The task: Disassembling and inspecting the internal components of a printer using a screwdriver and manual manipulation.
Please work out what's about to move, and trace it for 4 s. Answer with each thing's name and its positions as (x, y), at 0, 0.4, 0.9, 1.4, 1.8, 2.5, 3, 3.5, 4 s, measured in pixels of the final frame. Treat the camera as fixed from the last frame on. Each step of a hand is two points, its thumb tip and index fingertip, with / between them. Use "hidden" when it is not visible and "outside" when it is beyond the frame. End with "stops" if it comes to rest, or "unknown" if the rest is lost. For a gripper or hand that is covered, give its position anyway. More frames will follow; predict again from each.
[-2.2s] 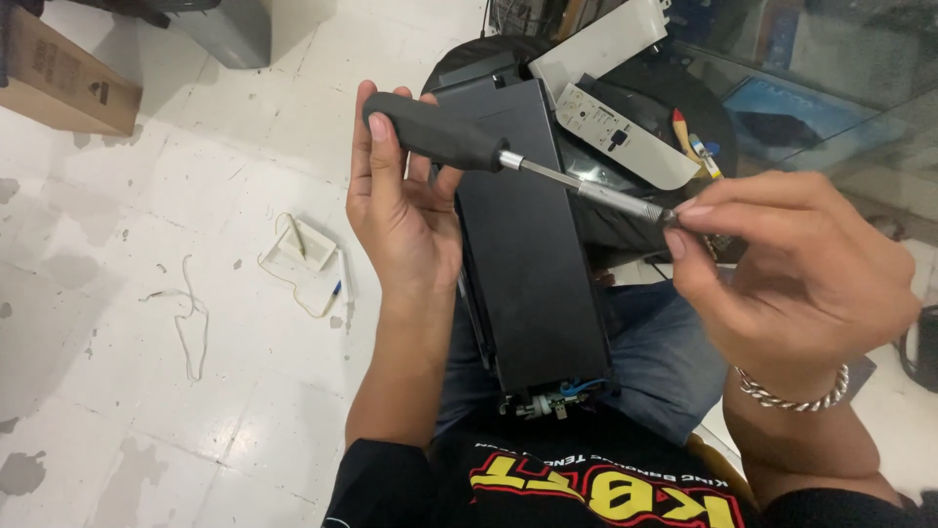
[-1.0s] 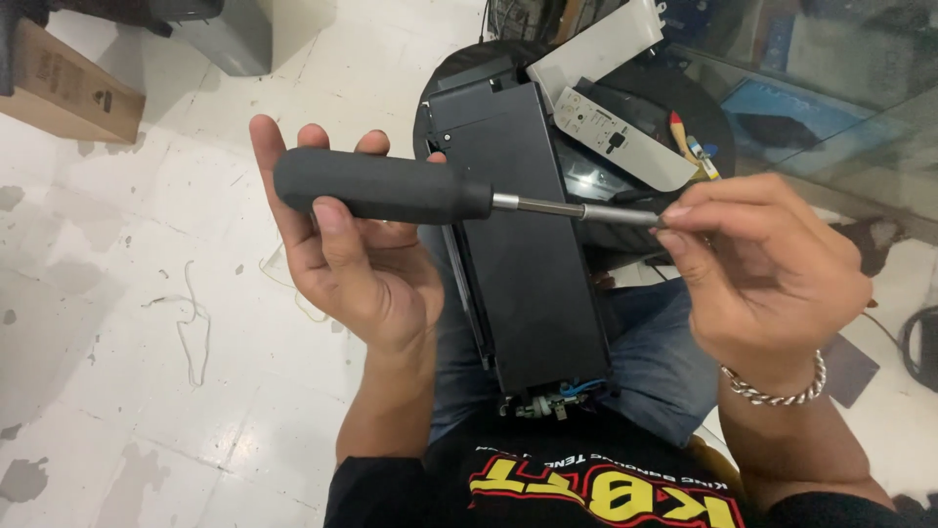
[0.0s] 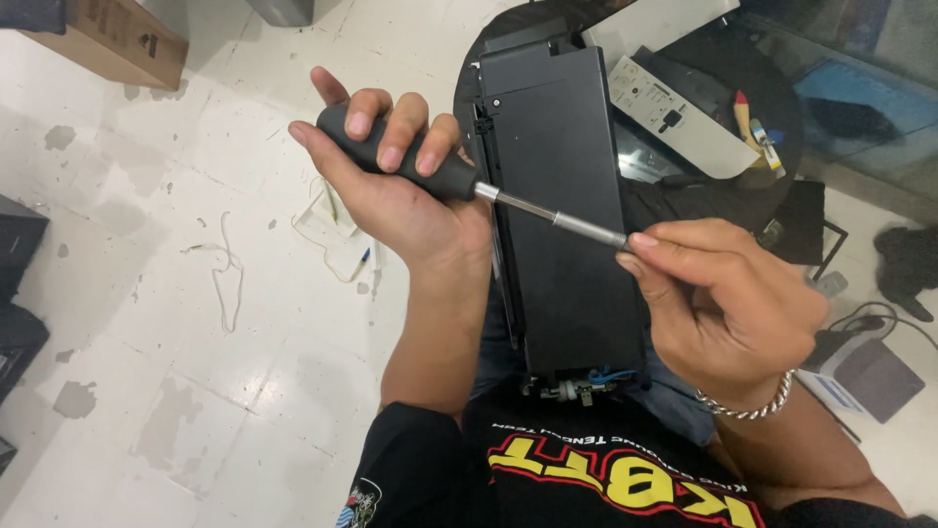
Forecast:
black-handled screwdriver: (457, 180) (453, 184) (450, 166) (463, 175) (454, 192) (446, 203) (416, 145) (431, 137) (438, 153)
small metal screw: (652, 249) (622, 263) (646, 269) (638, 269) (634, 268) (600, 258) (578, 251) (579, 244) hidden
left hand: (295, 132)/(317, 75) (292, 128)/(311, 73) (320, 109)/(334, 63) (316, 113)/(332, 65) (286, 142)/(297, 90) (267, 161)/(281, 100) (355, 136)/(399, 105) (372, 122)/(415, 91) (367, 139)/(422, 96)
right hand: (621, 249)/(645, 247) (616, 269)/(639, 262) (648, 271)/(665, 257) (633, 272)/(655, 258) (627, 269)/(653, 263) (615, 274)/(638, 265) (579, 251)/(596, 252) (569, 242)/(601, 244) (570, 263)/(608, 257)

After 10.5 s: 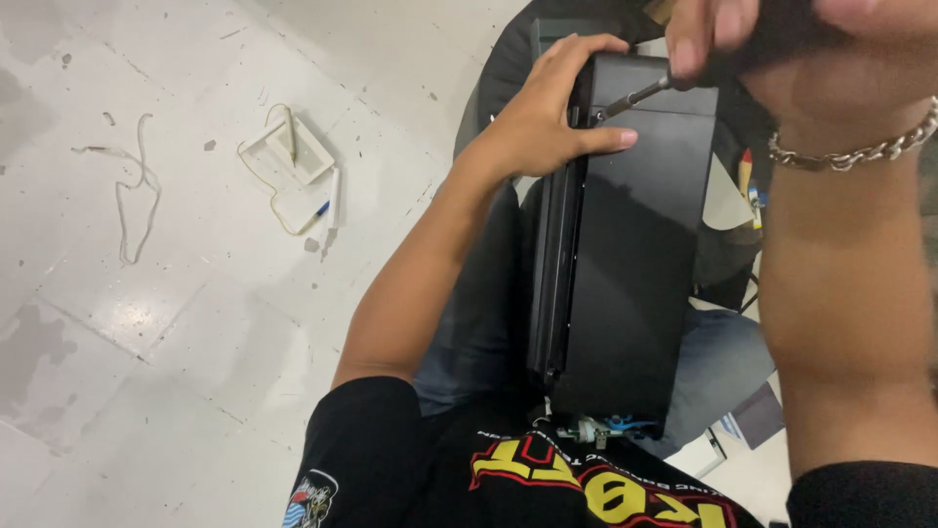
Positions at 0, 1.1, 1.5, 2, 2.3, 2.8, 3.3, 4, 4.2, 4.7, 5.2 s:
black-handled screwdriver: (701, 69) (685, 98) (676, 103) (730, 131) (669, 119) (691, 110) (715, 127) (686, 89) (715, 91) (833, 266) (705, 227)
black printer body: (627, 249) (621, 243) (619, 235) (622, 242) (618, 238) (617, 233) (624, 242) (622, 239) (631, 247) (637, 258) (635, 263)
left hand: (628, 143)/(622, 53) (636, 152)/(623, 63) (634, 151)/(623, 61) (641, 152)/(628, 61) (637, 153)/(624, 62) (635, 152)/(622, 62) (644, 156)/(631, 63) (639, 151)/(633, 85) (648, 146)/(626, 21) (628, 155)/(638, 88) (768, 72)/(713, 81)
right hand: (801, 13)/(725, 79) (731, 82)/(702, 103) (789, 68)/(785, 115) (857, 118)/(810, 103) (794, 148)/(797, 158) (780, 69)/(795, 87) (829, 128)/(774, 141) outside/(753, 65) outside/(803, 68) (875, 211)/(858, 204) (731, 223)/(749, 180)

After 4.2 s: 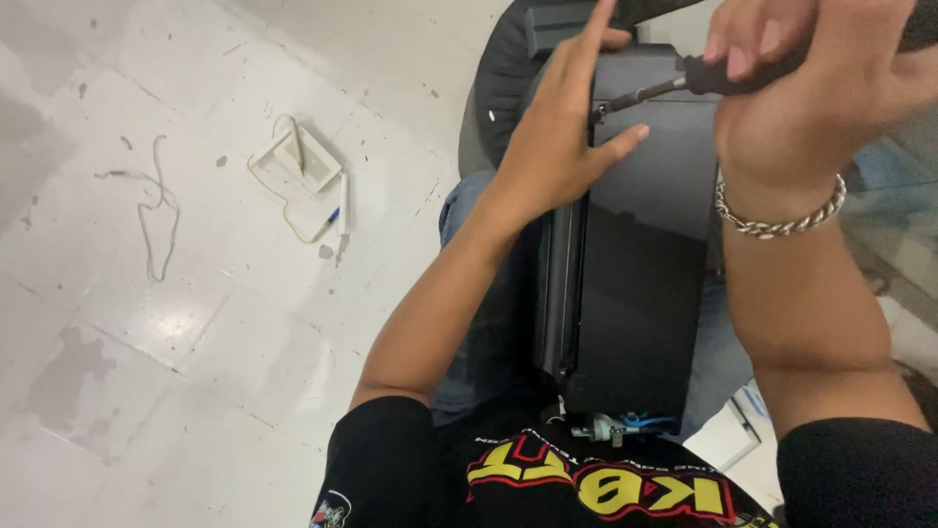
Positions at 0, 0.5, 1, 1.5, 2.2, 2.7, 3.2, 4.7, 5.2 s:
black-handled screwdriver: (706, 75) (876, 252) (745, 218) (850, 97) (819, 99) (641, 156) hidden (647, 174) (647, 174)
black printer body: (630, 242) (638, 252) (638, 256) (637, 250) (643, 257) (656, 265) (635, 290) (645, 239) (664, 263)
white printer control panel: hidden (743, 151) (743, 151) (743, 151) (743, 151) (743, 151) hidden (686, 135) (742, 127)
left hand: (642, 136)/(606, 10) (621, 147)/(625, 78) (765, 47)/(708, 60) (710, 174)/(687, 8) (711, 165)/(729, 79) (705, 253)/(712, 179) (607, 431)/(597, 357) (628, 368)/(627, 346) (627, 377)/(627, 351)
right hand: outside/(798, 45) (893, 185)/(874, 178) (738, 207)/(754, 160) (799, 116)/(810, 63) (797, 103)/(821, 80) (629, 179)/(650, 145) (644, 227)/(661, 212) (735, 119)/(740, 109) (799, 126)/(810, 115)

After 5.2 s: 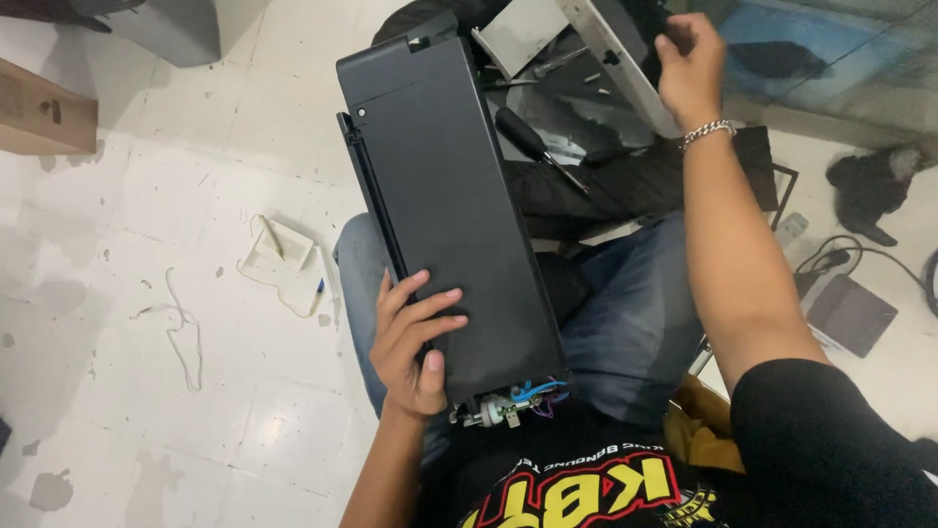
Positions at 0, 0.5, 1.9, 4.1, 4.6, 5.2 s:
black printer body: (451, 227) (484, 227) (479, 216) (454, 300) (461, 304) (468, 303)
curved black plastic side cover: hidden hidden hidden (723, 385) (578, 315) (583, 253)
left hand: (434, 351)/(463, 324) (462, 350)/(488, 326) (454, 334)/(484, 323) (506, 443)/(459, 377) (492, 419)/(449, 361) (503, 406)/(448, 354)
right hand: (660, 37)/(664, 22) (655, 76)/(667, 66) (465, 53)/(465, 34) (848, 288)/(770, 218) (615, 386)/(608, 284) (567, 380)/(598, 315)

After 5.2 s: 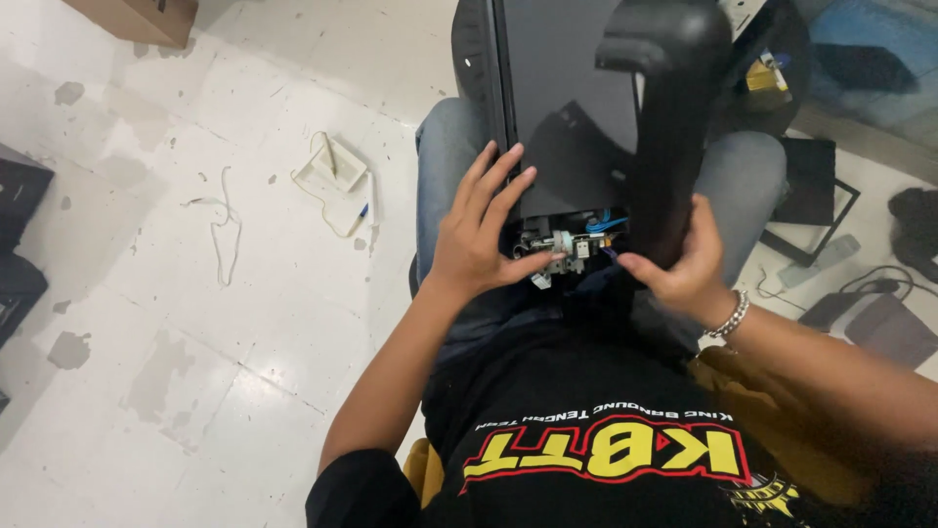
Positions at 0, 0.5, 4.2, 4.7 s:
black printer body: (564, 125) (606, 70) outside hidden
curved black plastic side cover: (671, 125) (647, 336) outside outside
left hand: (566, 250)/(534, 170) (608, 120)/(569, 25) outside unknown
right hand: (624, 258)/(668, 198) (801, 271)/(768, 260) outside outside

